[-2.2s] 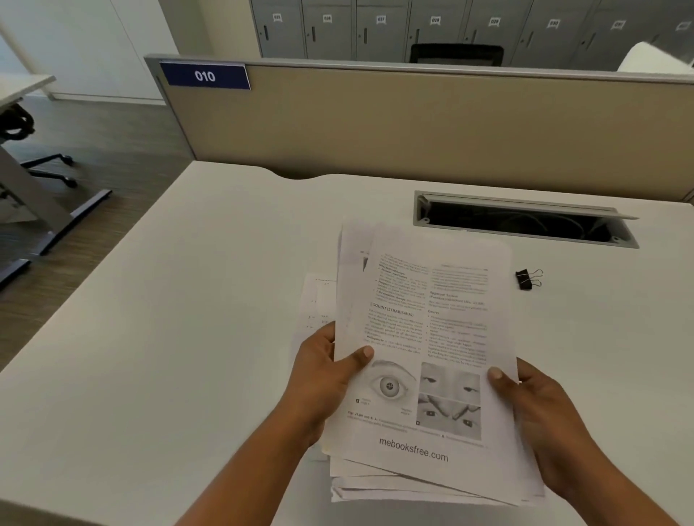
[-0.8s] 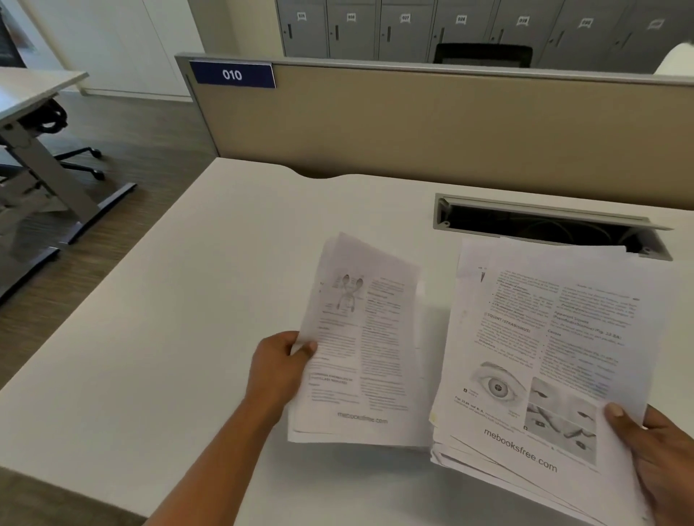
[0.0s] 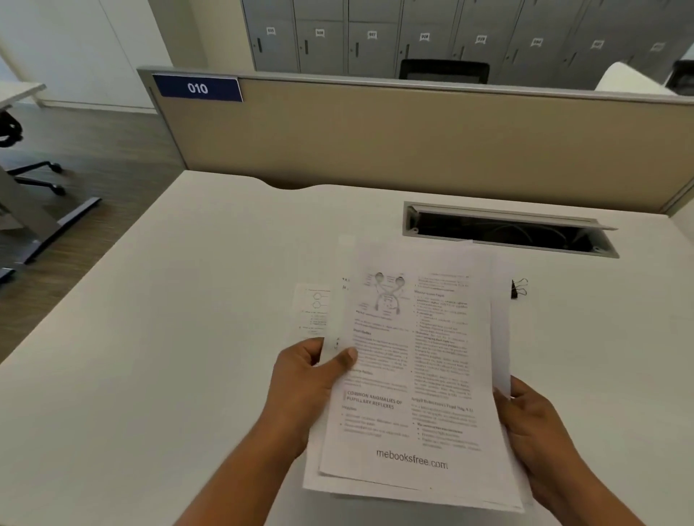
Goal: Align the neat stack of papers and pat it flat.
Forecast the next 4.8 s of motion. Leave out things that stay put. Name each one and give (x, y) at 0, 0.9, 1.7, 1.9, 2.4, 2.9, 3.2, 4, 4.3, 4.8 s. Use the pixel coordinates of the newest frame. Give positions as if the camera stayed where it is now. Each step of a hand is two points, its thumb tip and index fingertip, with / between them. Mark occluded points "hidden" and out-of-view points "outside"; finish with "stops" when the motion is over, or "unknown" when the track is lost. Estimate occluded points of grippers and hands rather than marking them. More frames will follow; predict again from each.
stack of printed papers: (418, 374) (429, 384) (495, 372) (493, 374) (488, 376) (492, 379) (489, 378) (435, 405) (433, 403) (419, 379)
pages with eye nerve diagram: (412, 371) (429, 382) (495, 372) (493, 374) (488, 376) (492, 379) (489, 378) (435, 405) (433, 403) (419, 379)
page with gray anatomical figure: hidden hidden hidden hidden hidden hidden hidden (301, 337) (264, 351) (272, 304)
chemistry question sheet: (312, 312) (312, 312) (341, 366) (344, 363) (331, 351) (321, 339) (321, 337) (335, 369) stops
left hand: (355, 352)/(356, 349) (331, 332)/(348, 348) (324, 385)/(274, 367) (318, 376)/(277, 358) (312, 365)/(270, 359) (272, 331)/(282, 344) (272, 335)/(267, 347) (290, 360)/(305, 362) (215, 355)/(224, 344) (193, 316)/(208, 307)
right hand: (479, 384)/(465, 382) (483, 395)/(469, 382) (534, 396)/(523, 390) (555, 411)/(527, 395) (545, 413)/(521, 394) (550, 417)/(522, 391) (550, 420)/(520, 396) (478, 424)/(473, 415) (479, 419)/(472, 408) (465, 390)/(453, 380)

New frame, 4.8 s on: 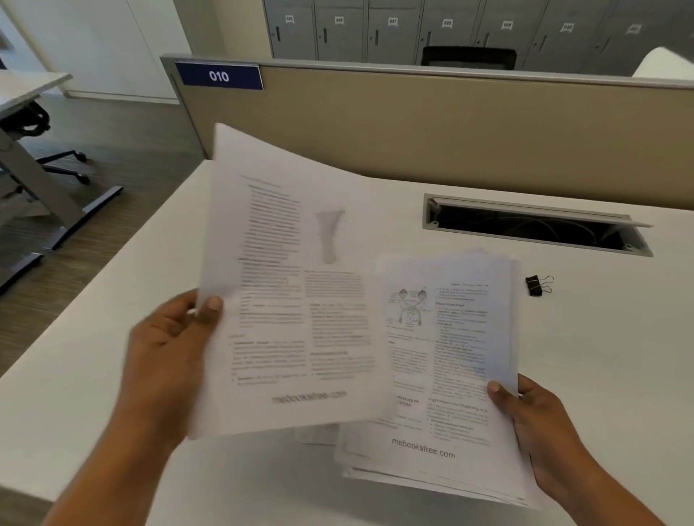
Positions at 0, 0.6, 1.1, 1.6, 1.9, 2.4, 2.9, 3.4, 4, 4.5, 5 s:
stack of printed papers: (439, 374) (419, 363) (430, 364) (488, 369) (482, 371) (488, 376) (490, 372) (450, 369) (447, 341) (450, 291) (456, 256)
page with gray anatomical figure: (295, 293) (410, 341) (426, 350) (486, 360) (478, 363) (484, 368) (487, 365) hidden hidden hidden hidden
chemistry question sheet: (318, 436) (318, 436) (318, 436) (357, 356) (349, 347) (317, 339) (296, 295) (422, 313) (447, 331) (451, 286) (455, 256)
left hand: (218, 302)/(232, 295) (354, 329)/(353, 321) (375, 342)/(376, 333) (357, 387)/(299, 367) (342, 377)/(294, 361) (280, 356)/(265, 356) (241, 324)/(250, 321) (334, 332)/(345, 328) (371, 317)/(346, 303) (404, 293)/(407, 275) (422, 265)/(409, 241)
right hand: (488, 388)/(475, 377) (474, 371)/(461, 358) (492, 373)/(476, 362) (543, 405)/(528, 388) (534, 399)/(523, 390) (533, 402)/(529, 390) (543, 401)/(534, 390) (498, 380)/(488, 369) (499, 367)/(488, 371) (504, 305)/(488, 294) (501, 257)/(497, 242)

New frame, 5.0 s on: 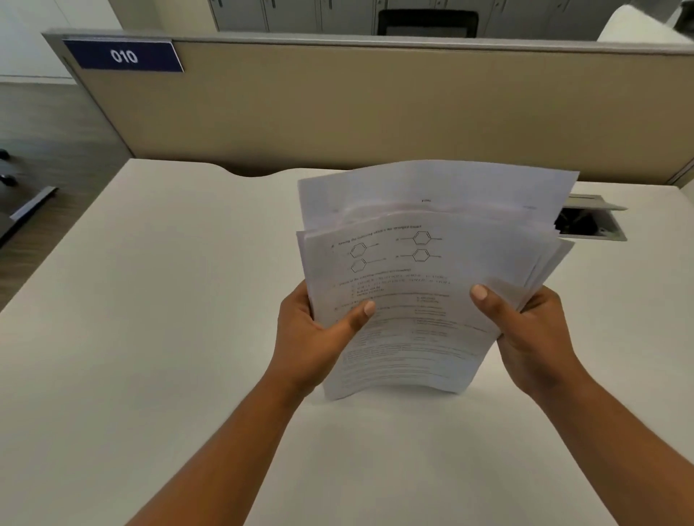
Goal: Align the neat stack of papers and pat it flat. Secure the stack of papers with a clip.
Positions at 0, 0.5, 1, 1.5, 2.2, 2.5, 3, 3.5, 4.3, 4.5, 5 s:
stack of printed papers: (418, 287) (422, 305) (432, 335) (430, 332) (423, 312) (384, 303) (440, 312) (436, 327) (449, 330) (450, 340) (396, 364)
chemistry question sheet: (412, 304) (416, 322) (426, 341) (426, 338) (421, 317) (384, 303) (441, 313) (437, 327) (450, 330) (450, 340) (396, 363)
left hand: (376, 303)/(359, 272) (353, 235)/(369, 271) (345, 244)/(382, 268) (347, 245)/(376, 253) (382, 324)/(381, 295) (352, 304)/(354, 299) (305, 300)/(309, 267) (360, 327)/(360, 291) (364, 266)/(344, 226) (332, 266)/(296, 271) (355, 303)/(351, 303)
right hand: (471, 287)/(465, 266) (504, 302)/(510, 266) (504, 319)/(505, 278) (496, 323)/(495, 287) (467, 325)/(461, 301) (465, 335)/(494, 311) (504, 354)/(501, 326) (495, 345)/(506, 307) (507, 362)/(504, 331) (488, 386)/(487, 354) (485, 414)/(485, 399)

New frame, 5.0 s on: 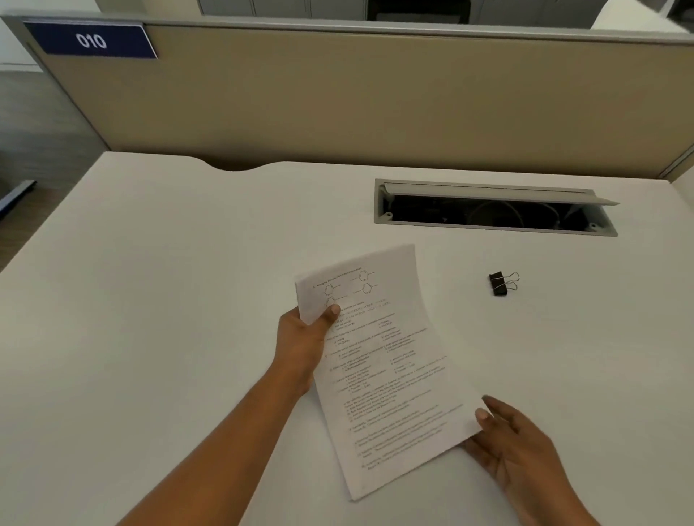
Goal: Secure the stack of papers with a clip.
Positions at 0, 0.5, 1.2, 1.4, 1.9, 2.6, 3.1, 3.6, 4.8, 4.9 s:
stack of printed papers: (382, 369) (389, 359) (388, 357) (387, 358) (388, 360) (384, 359) (385, 359) (385, 359) (376, 355) (375, 354)
chemistry question sheet: (382, 369) (389, 359) (388, 357) (387, 358) (388, 360) (384, 359) (385, 359) (385, 359) (376, 355) (375, 354)
black binder clip: (499, 284) (497, 280) (433, 277) (402, 295) (379, 288) (369, 303) (353, 290) (334, 290) (352, 256) (349, 257)
left hand: (339, 306)/(335, 304) (343, 299)/(346, 303) (342, 297)/(345, 298) (342, 297)/(344, 298) (342, 298)/(343, 301) (343, 295)/(343, 291) (341, 289)/(341, 280) (334, 295)/(335, 285) (326, 282)/(332, 268) (327, 281)/(335, 267)
right hand: (473, 419)/(474, 402) (513, 280)/(522, 276) (442, 291)/(449, 289) (416, 312)/(416, 290) (393, 306)/(389, 286) (383, 318)/(385, 313) (363, 308)/(370, 304) (351, 308)/(353, 281) (373, 262)/(378, 256) (369, 262)/(372, 256)

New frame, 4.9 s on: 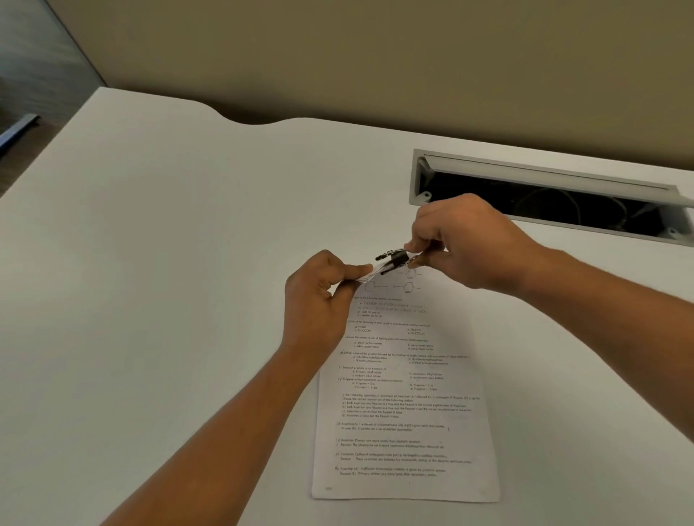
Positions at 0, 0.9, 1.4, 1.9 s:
stack of printed papers: (407, 374) (413, 366) (365, 304) (343, 233)
chemistry question sheet: (407, 374) (413, 366) (365, 304) (343, 233)
black binder clip: (394, 259) (368, 243) (326, 195) (323, 149)
left hand: (353, 276)/(366, 260) (344, 253)/(341, 242) (308, 277)/(316, 270) (300, 210)/(283, 202)
right hand: (409, 259)/(414, 253) (474, 332)/(456, 325) (433, 290)/(417, 295) (399, 229)/(398, 229)

